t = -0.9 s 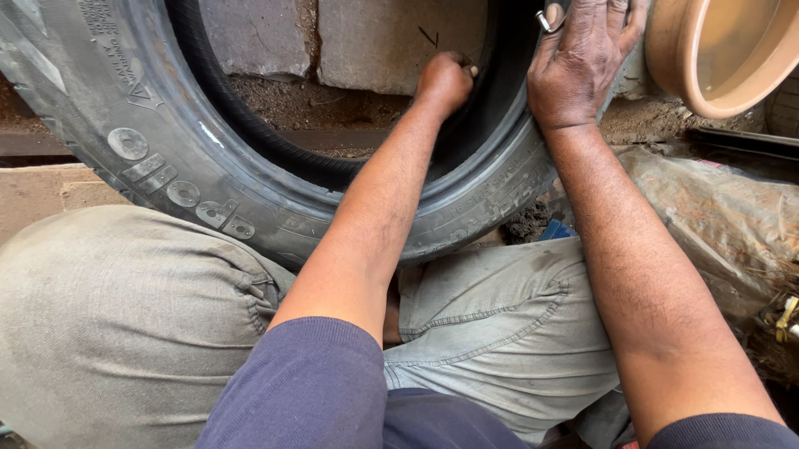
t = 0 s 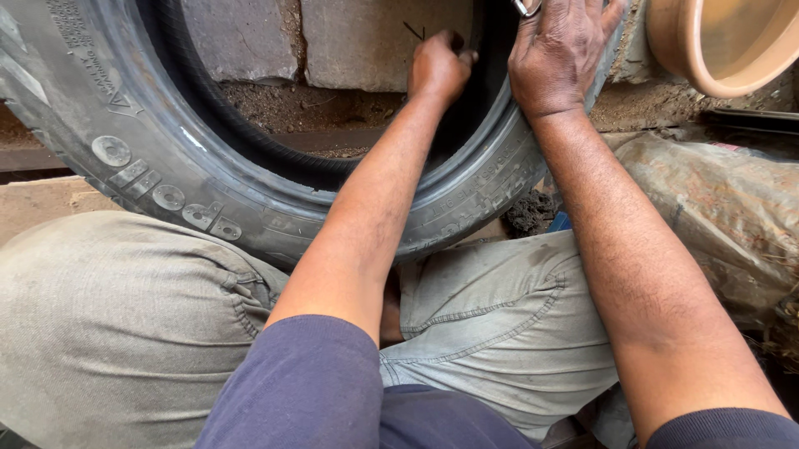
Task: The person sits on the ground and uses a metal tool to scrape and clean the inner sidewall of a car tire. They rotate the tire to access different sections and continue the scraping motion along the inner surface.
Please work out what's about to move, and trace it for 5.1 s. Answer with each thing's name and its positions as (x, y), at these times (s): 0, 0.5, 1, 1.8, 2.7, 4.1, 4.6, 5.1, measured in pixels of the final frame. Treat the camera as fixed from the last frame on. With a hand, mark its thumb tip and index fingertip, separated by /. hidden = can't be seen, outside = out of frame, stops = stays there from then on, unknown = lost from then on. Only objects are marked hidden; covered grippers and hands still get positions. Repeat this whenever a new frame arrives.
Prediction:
black car tire: hidden hidden (303, 86) (315, 47) (388, 49) (412, 25) (401, 26) (408, 24)
thin metal scraping tool: hidden hidden (523, 5) outside (328, 8) hidden hidden hidden
left hand: (470, 57)/(457, 41) (471, 44)/(462, 37) (469, 51)/(462, 37) (402, 29)/outside (315, 27)/(306, 12) (256, 63)/(250, 63) (248, 56)/(241, 61) (249, 52)/(244, 56)

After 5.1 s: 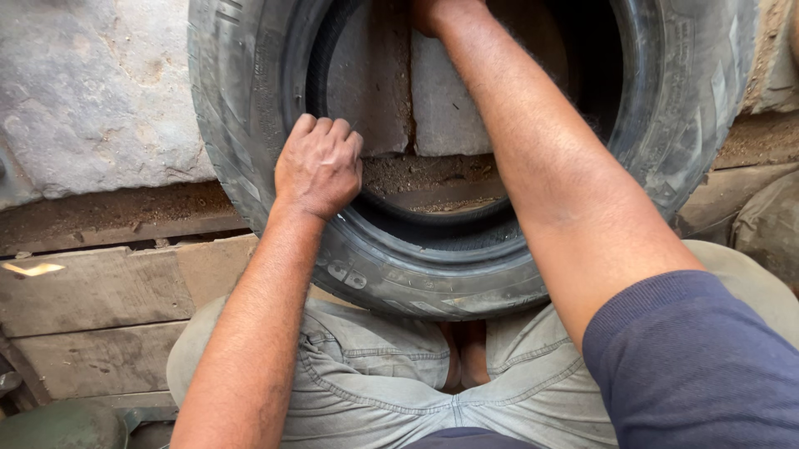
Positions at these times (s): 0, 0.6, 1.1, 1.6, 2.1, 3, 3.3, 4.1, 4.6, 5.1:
black car tire: (468, 110) (465, 104) (436, 118) (451, 103) (452, 95) (451, 126) (434, 118) (434, 118) (443, 126) (443, 143)
thin metal scraping tool: hidden hidden hidden hidden hidden (365, 131) (305, 101) (275, 101) (282, 110) (290, 111)
left hand: (351, 149)/(348, 152) (352, 152)/(349, 155) (328, 168)/(331, 172) (345, 194)/(342, 187) (434, 239)/(432, 223) (378, 148)/(357, 125) (319, 123)/(316, 115) (288, 118)/(282, 113) (290, 123)/(280, 114) (294, 117)/(278, 114)

